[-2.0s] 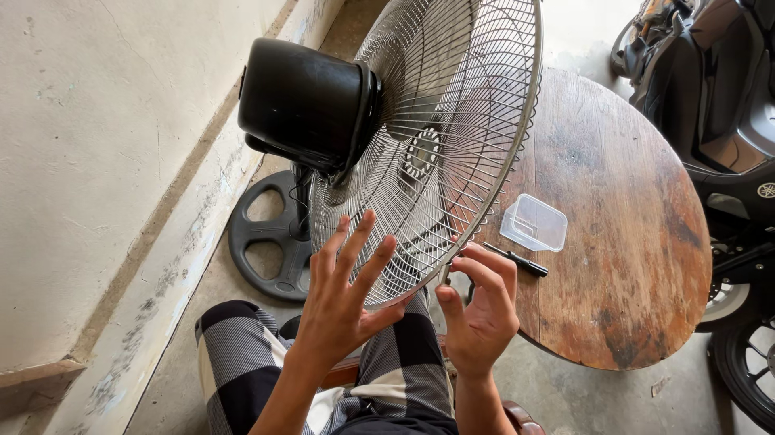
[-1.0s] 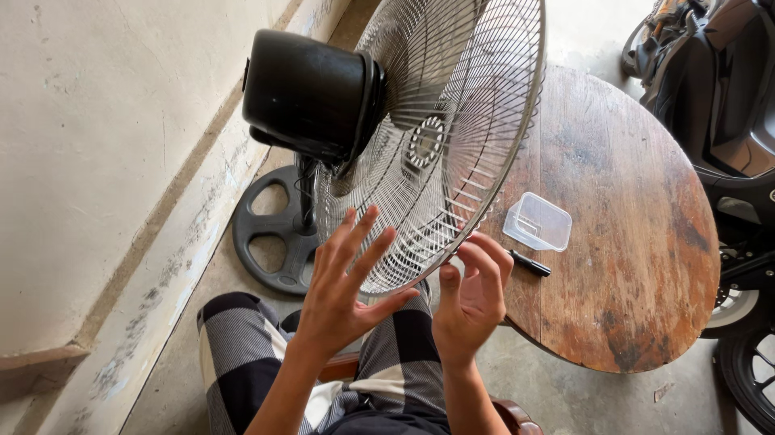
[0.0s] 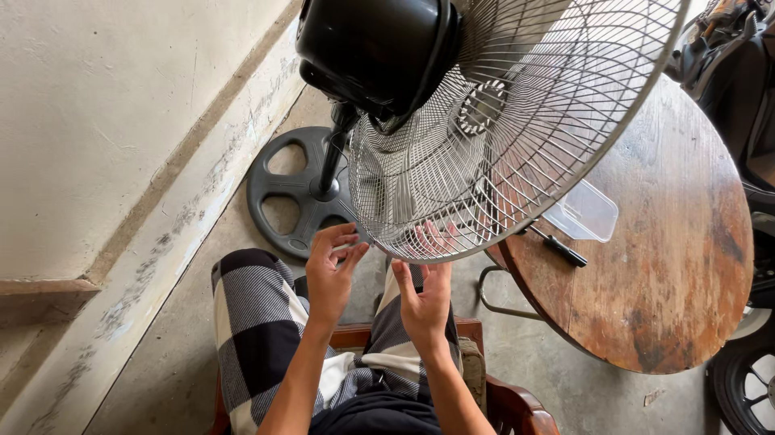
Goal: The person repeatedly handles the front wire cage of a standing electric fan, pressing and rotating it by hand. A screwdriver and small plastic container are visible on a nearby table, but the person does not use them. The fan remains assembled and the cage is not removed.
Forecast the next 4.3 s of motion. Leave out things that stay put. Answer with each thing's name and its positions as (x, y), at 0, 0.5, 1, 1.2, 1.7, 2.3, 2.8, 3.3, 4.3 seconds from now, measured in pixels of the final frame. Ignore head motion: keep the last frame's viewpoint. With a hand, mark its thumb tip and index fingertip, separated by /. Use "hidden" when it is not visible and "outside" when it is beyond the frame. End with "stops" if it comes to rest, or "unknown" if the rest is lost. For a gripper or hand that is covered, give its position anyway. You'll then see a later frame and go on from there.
standing electric fan with wire cage: (460, 85) (461, 89) (460, 90) (461, 90) (455, 90) (458, 92) (457, 97) (452, 116) (430, 136)
left hand: (367, 246)/(356, 225) (367, 239)/(374, 233) (364, 241)/(377, 242) (364, 246)/(377, 246) (364, 237)/(368, 232) (356, 234)/(365, 230) (348, 237)/(359, 227) (307, 245)/(326, 239) (319, 288)/(275, 254)
right hand: (397, 263)/(433, 229) (396, 258)/(434, 224) (400, 259)/(434, 227) (400, 257)/(435, 226) (394, 257)/(428, 225) (412, 260)/(434, 224) (420, 263)/(420, 228) (417, 265)/(421, 232) (400, 285)/(439, 232)

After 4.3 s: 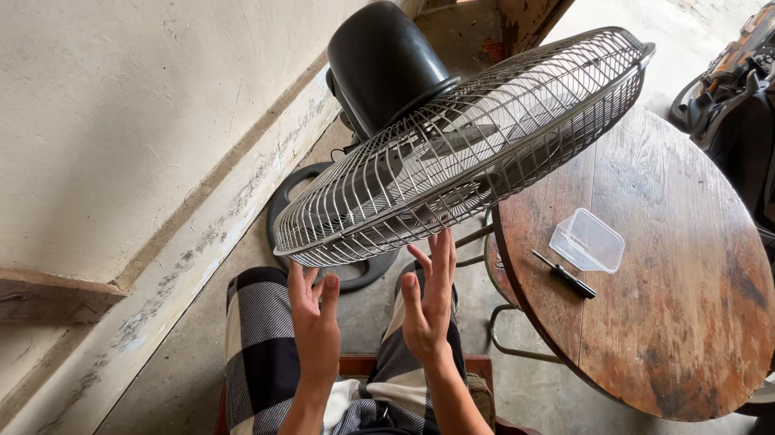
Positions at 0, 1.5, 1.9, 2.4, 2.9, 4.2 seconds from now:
standing electric fan with wire cage: (436, 145) (386, 133) (384, 133) (380, 131) (373, 124) (376, 116)
left hand: (334, 277)/(295, 250) (312, 248)/(265, 205) (311, 243)/(257, 202) (314, 230)/(267, 198) (305, 214)/(267, 190) (265, 180)/(282, 165)
right hand: (408, 275)/(443, 229) (446, 253)/(469, 220) (449, 247)/(486, 217) (408, 246)/(441, 216) (427, 217)/(408, 198) (405, 202)/(409, 184)

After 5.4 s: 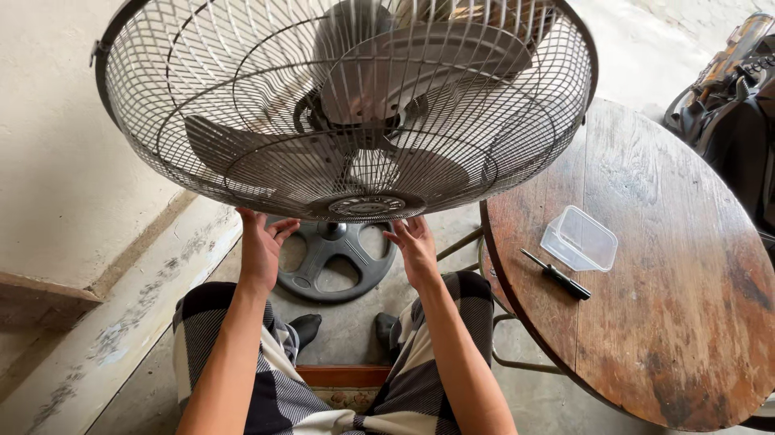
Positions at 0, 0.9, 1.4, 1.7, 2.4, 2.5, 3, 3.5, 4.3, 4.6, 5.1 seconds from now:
standing electric fan with wire cage: (358, 115) (364, 126) (372, 125) (372, 129) (377, 120) (376, 114) (370, 110) (363, 114) (379, 122) stops
left hand: (237, 210)/(263, 195) (261, 212)/(272, 191) (299, 246)/(267, 209) (351, 275)/(301, 228) (454, 74)/(411, 30) (445, 77)/(406, 31) (414, 108)/(387, 44) (393, 113)/(367, 50) (361, 106)/(345, 53) (356, 104)/(340, 51) (491, 116)/(433, 97)
right hand: (397, 220)/(402, 199) (402, 230)/(417, 204) (410, 245)/(437, 215) (443, 242)/(476, 211) (510, 56)/(489, 23) (502, 62)/(484, 29) (511, 106)/(495, 57) (495, 158)/(506, 89) (490, 196)/(531, 120) (488, 206)/(540, 134) (540, 122)/(490, 97)

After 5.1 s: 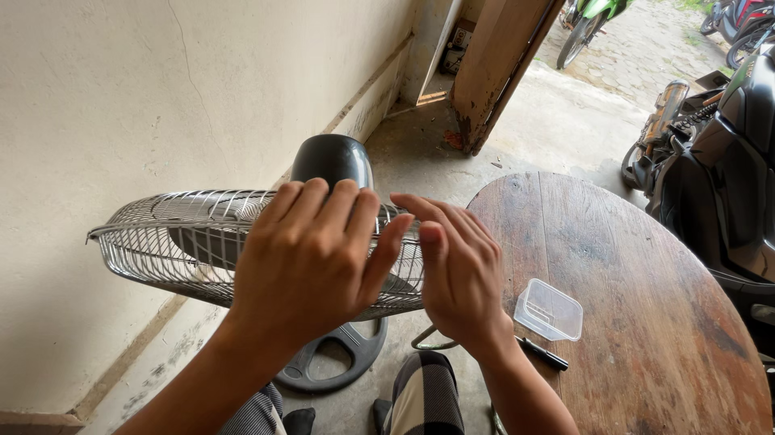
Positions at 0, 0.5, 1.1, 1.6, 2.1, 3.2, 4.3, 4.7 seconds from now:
standing electric fan with wire cage: (315, 242) (321, 234) (316, 236) (308, 237) (308, 236) (298, 244) (291, 242) (297, 238)
left hand: (400, 225)/(358, 210) (365, 224)/(335, 201) (372, 235)/(353, 205) (367, 249)/(350, 211) (347, 250)/(337, 212) (353, 333)/(336, 310) (346, 343)/(356, 318) (314, 318)/(308, 297)
right hand: (434, 229)/(405, 201) (444, 262)/(436, 219) (413, 289)/(422, 219) (408, 317)/(423, 239) (421, 334)/(436, 256) (436, 338)/(459, 276) (404, 314)/(463, 256) (438, 288)/(490, 246)

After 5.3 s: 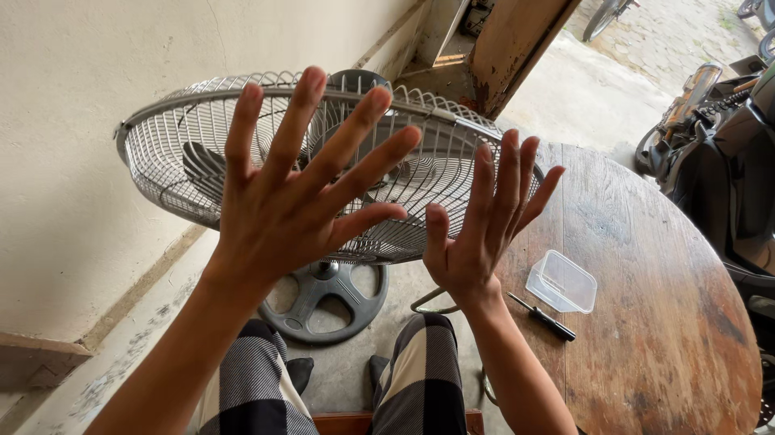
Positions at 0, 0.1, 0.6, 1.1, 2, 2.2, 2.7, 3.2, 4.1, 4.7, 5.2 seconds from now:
standing electric fan with wire cage: (339, 167) (341, 160) (348, 141) (350, 135) (356, 135) (356, 131) (354, 154) (354, 168) (357, 160) (350, 158) (346, 158)
left hand: (394, 213)/(405, 135) (400, 203)/(413, 125) (414, 180)/(442, 92) (390, 178)/(409, 85) (341, 153)/(291, 43) (337, 147)/(293, 34) (338, 184)/(294, 90) (329, 217)/(297, 154) (352, 257)/(351, 237) (337, 259)/(349, 246) (325, 263)/(334, 249)
right hand: (435, 204)/(483, 152) (436, 200)/(484, 151) (425, 210)/(467, 176) (420, 213)/(459, 177) (436, 191)/(478, 145) (438, 185)/(479, 138) (432, 210)/(475, 172) (433, 224)/(476, 195) (393, 254)/(433, 224) (378, 266)/(394, 236) (371, 265)/(397, 236)

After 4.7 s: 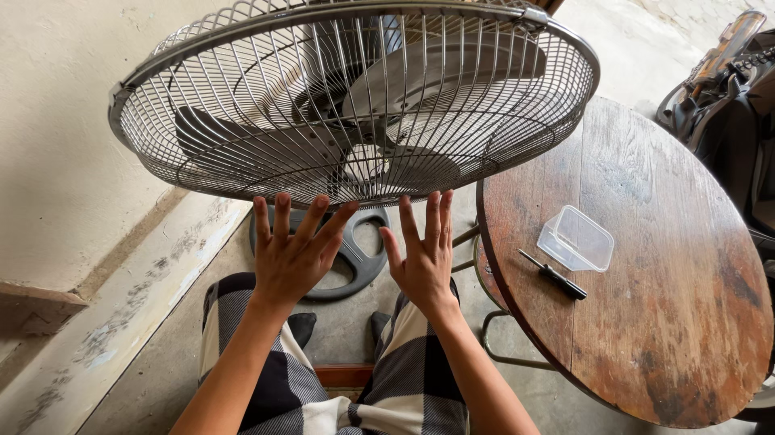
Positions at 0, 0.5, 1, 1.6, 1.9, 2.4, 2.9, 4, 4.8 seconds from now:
standing electric fan with wire cage: (357, 109) (352, 110) (352, 111) (353, 119) (353, 119) (362, 116) (358, 114) (382, 117) (382, 90)
left hand: (340, 221)/(354, 206) (327, 226)/(338, 211) (324, 231)/(333, 216) (326, 238)/(332, 221) (330, 242)/(331, 222) (328, 237)/(316, 214) (324, 239)/(309, 213) (392, 166)/(387, 105) (413, 80)/outside
right hand: (384, 230)/(404, 198) (376, 230)/(405, 199) (364, 235)/(394, 205) (358, 242)/(383, 214) (356, 244)/(380, 213) (353, 243)/(385, 208) (354, 243)/(383, 204) (480, 170)/(542, 122) (492, 107)/(550, 35)

